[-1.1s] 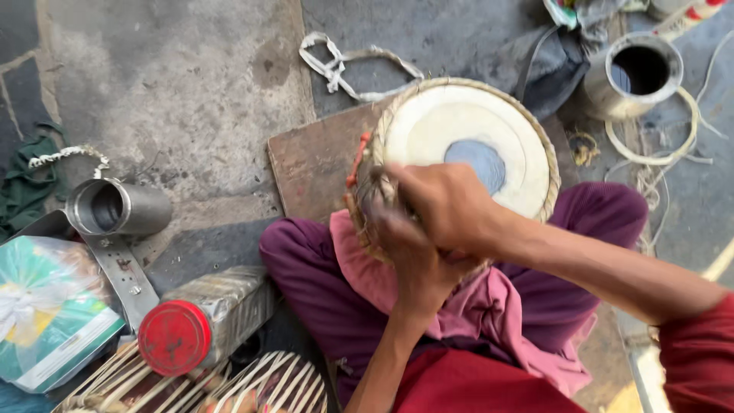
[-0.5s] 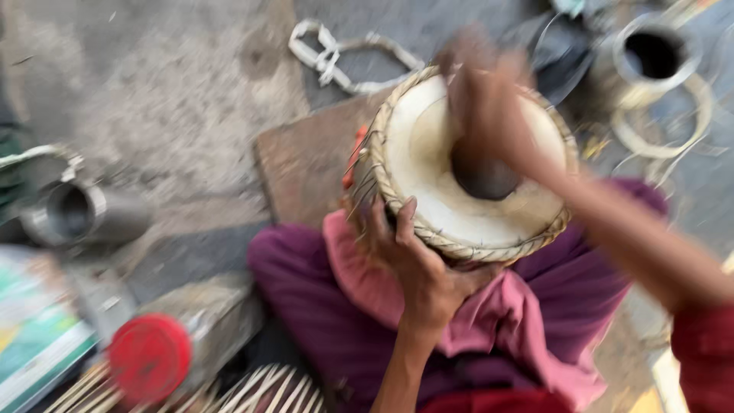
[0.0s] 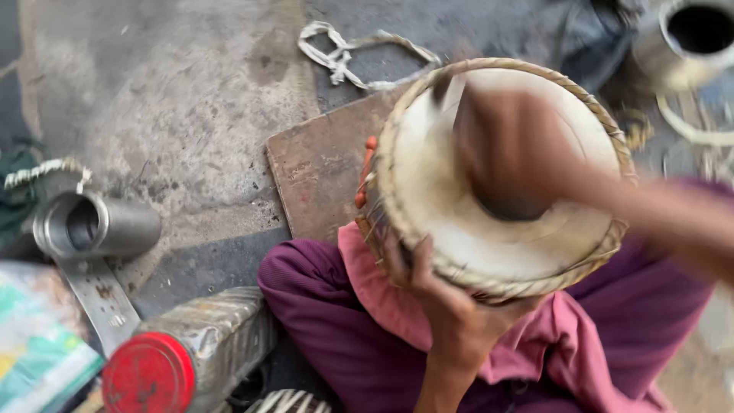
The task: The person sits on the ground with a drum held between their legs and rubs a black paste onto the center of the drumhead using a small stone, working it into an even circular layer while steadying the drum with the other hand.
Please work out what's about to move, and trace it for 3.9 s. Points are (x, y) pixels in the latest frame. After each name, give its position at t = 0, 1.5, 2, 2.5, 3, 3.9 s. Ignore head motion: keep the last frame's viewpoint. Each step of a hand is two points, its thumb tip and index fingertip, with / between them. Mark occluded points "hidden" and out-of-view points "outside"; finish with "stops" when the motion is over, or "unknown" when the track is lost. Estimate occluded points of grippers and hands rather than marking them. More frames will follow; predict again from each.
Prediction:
laced drum with cream head and black center: (493, 186) (518, 182) (502, 154) (510, 147) (494, 158) (500, 188)
small thin metal scraper: (450, 101) hidden (521, 100) (530, 66) (542, 23) hidden
left hand: (569, 276)/(432, 226) (602, 272)/(467, 244) (574, 256)/(474, 188) (542, 242)/(461, 161) (519, 243)/(434, 160) (556, 292)/(459, 254)
right hand: (511, 61)/(506, 38) (498, 47)/(525, 49) (538, 75)/(543, 71) outside/(577, 12) (532, 36)/(518, 31) (498, 69)/(499, 74)

